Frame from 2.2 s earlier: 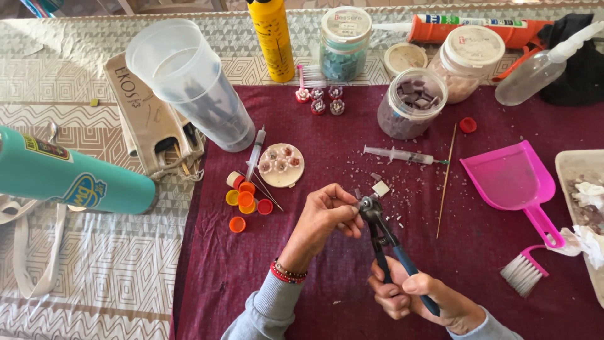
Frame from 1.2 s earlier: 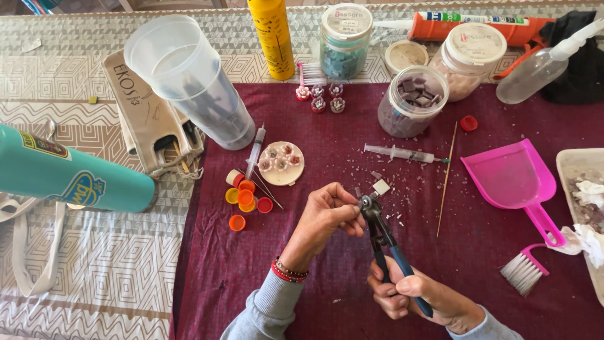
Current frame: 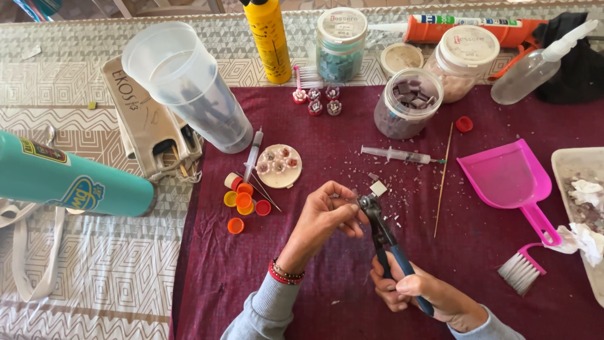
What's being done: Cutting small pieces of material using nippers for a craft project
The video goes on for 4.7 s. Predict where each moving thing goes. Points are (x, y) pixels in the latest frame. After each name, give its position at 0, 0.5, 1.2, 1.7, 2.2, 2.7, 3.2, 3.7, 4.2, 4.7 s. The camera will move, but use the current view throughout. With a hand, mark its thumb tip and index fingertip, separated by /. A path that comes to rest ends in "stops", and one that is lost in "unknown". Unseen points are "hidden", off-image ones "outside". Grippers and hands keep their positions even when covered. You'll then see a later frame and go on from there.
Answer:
right hand: (394, 288)/(381, 278) (390, 287)/(382, 278) (388, 287)/(381, 279) (392, 279)/(386, 271) (394, 286)/(384, 276) (391, 290)/(380, 280) (382, 287)/(386, 281) (382, 287)/(384, 282) (386, 287)/(380, 280) (386, 293)/(382, 282)

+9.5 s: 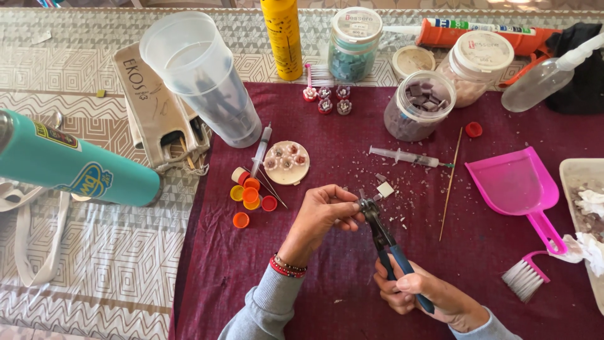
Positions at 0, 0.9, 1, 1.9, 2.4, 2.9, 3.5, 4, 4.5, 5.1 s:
right hand: (396, 285)/(385, 279) (389, 286)/(387, 279) (382, 282)/(387, 280) (392, 288)/(385, 280) (385, 282)/(387, 280) (398, 286)/(385, 280) (392, 288)/(382, 280) (390, 287)/(380, 281) stops

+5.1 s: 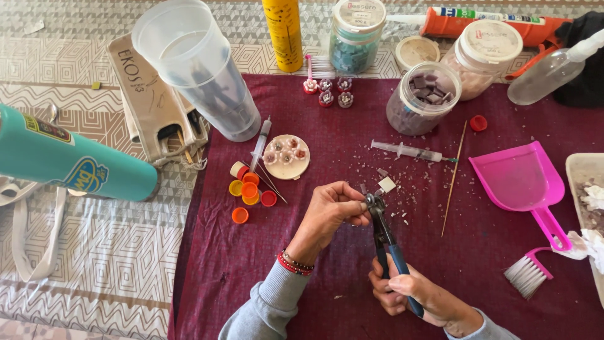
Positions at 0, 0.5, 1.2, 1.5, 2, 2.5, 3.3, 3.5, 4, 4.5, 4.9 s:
blue-handled tile nippers: (384, 240) (384, 239) (384, 239) (384, 239) (385, 239) (386, 241) (384, 239) (386, 237) (399, 230) (403, 226) (402, 226)
small purple tile piece: (366, 203) (366, 202) (367, 203) (366, 203) (366, 203) (368, 204) (367, 202) (368, 201) (362, 191) hidden hidden
left hand: (366, 207)/(361, 202) (366, 207)/(361, 201) (367, 207)/(362, 201) (365, 208)/(361, 202) (366, 207)/(361, 201) (367, 207)/(363, 203) (367, 204)/(363, 200) (365, 205)/(363, 200) (359, 186)/(371, 188) (324, 189)/(328, 188) (328, 206)/(326, 197)
right hand: (388, 283)/(381, 277) (391, 283)/(380, 276) (390, 283)/(380, 276) (391, 283)/(381, 277) (390, 281)/(382, 276) (392, 284)/(378, 276) (378, 287)/(380, 277) (382, 282)/(382, 275) (403, 270)/(390, 265) stops

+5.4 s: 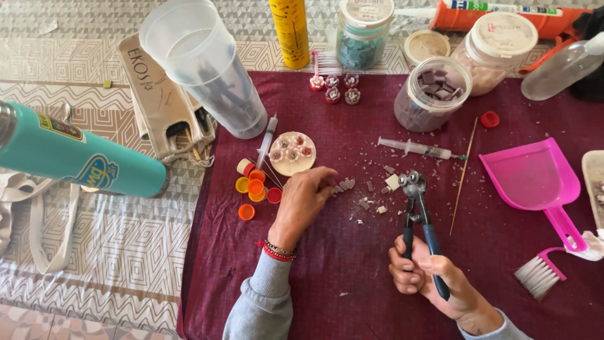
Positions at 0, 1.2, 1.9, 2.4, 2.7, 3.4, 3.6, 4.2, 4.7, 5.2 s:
blue-handled tile nippers: (418, 220) (438, 214) (428, 220) (406, 225) (402, 229) (389, 240) stops
small purple tile piece: hidden hidden (380, 160) (376, 202) (369, 201) (361, 203) (361, 203) (359, 204) (358, 204) (358, 211)
left hand: (333, 191)/(337, 176) (374, 177)/(386, 170) (381, 167)/(375, 162) (376, 207)/(378, 196) (365, 206)/(368, 196) (360, 203)/(356, 202) (360, 205)/(355, 202) (357, 208)/(355, 204) (357, 207)/(354, 204) (356, 212)/(352, 207)
right hand: (415, 262)/(404, 254) (425, 253)/(415, 243) (424, 264)/(409, 252) (413, 267)/(398, 261) (412, 272)/(394, 263) (407, 285)/(387, 276) (406, 288)/(389, 278) (402, 285)/(392, 277) (396, 280)/(391, 275) (414, 289)/(392, 283)

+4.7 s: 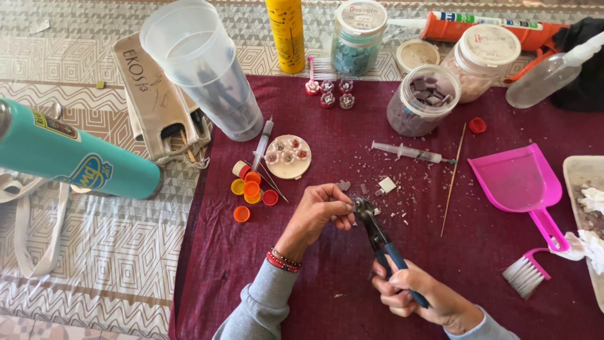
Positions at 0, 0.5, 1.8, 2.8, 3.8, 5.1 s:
blue-handled tile nippers: (378, 240) (382, 243) (384, 241) (382, 242) (381, 245) (390, 235)
right hand: (390, 281)/(384, 276) (408, 288)/(386, 284) (403, 287)/(383, 280) (395, 292)/(382, 282) (405, 297)/(385, 286) (407, 287)/(393, 274)

